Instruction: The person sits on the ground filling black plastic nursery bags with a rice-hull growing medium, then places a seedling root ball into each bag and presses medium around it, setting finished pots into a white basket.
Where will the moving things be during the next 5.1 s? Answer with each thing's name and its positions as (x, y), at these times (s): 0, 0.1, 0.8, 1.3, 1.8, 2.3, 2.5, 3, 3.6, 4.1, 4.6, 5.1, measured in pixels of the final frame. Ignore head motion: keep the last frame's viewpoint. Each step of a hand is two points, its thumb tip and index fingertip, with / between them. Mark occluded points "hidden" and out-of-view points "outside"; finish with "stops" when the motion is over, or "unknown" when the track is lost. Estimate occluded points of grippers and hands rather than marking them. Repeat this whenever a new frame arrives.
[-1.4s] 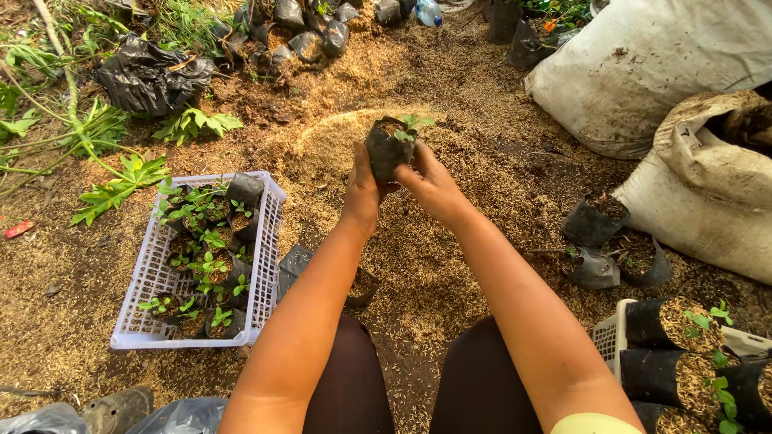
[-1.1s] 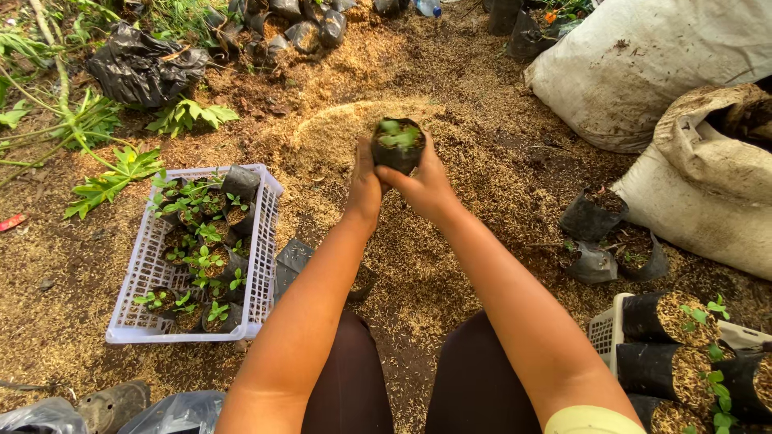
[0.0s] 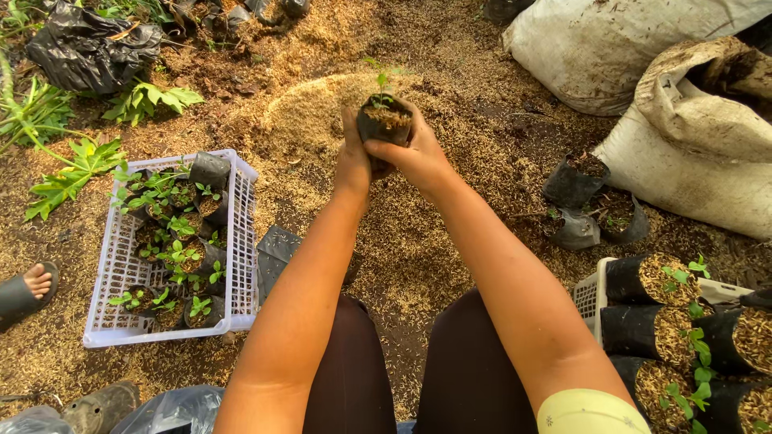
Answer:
small dusty black nursery bag: (384, 125) (390, 118) (388, 118) (382, 124) (410, 192) (438, 212) (441, 213) (464, 205) (452, 178) (114, 334) hidden hidden
seedling with root ball: (385, 106) (392, 98) (393, 97) (408, 105) hidden hidden hidden hidden (454, 213) (420, 202) (378, 208) (382, 242)
left hand: (345, 114)/(382, 119) (349, 116)/(376, 115) (350, 111)/(376, 108) (333, 110)/(379, 118) (401, 190)/(398, 179) (431, 208)/(431, 203) (437, 206)/(437, 201) (462, 192)/(463, 189) (431, 160)/(428, 159) (69, 361)/(68, 362) outside (254, 304)/(251, 294)
right hand: (370, 148)/(390, 105) (373, 139)/(392, 101) (365, 161)/(395, 96) (380, 128)/(381, 81) (440, 180)/(411, 169) (463, 200)/(436, 191) (470, 204)/(441, 192) (489, 211)/(464, 185) (482, 200)/(454, 192) (446, 180)/(428, 178) (389, 185)/(379, 186) (392, 229)/(392, 224)

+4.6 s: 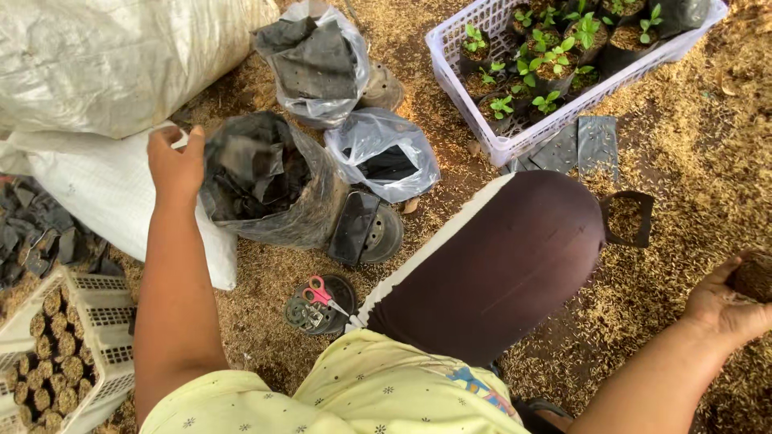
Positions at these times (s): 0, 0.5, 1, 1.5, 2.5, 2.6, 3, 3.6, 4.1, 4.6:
seedling with root ball: (753, 277) (695, 300) (697, 252) (676, 251) (632, 231) stops
open black nursery bag: (627, 218) (627, 218) (614, 247) (611, 245) (615, 244) (608, 245) (605, 245) (616, 238) stops
handful of rice-hull medium: hidden hidden hidden hidden hidden hidden hidden hidden (698, 298) (657, 240)
left hand: (198, 127)/(185, 127) (534, 190)/(542, 179) (596, 259)/(596, 259) (608, 223)/(620, 223) (595, 228)/(601, 223) (591, 232)/(591, 226) (589, 231)/(583, 229) (543, 240)/(547, 238) (559, 231)/(566, 229) (597, 222)/(606, 215)
right hand: outside (721, 305)/(711, 291) (688, 262)/(690, 249) (654, 260)/(667, 247) (631, 261)/(639, 262) (623, 258)/(626, 263) (620, 256)/(610, 266) (655, 292)/(715, 280) (680, 299)/(700, 287) (660, 238)/(651, 232)

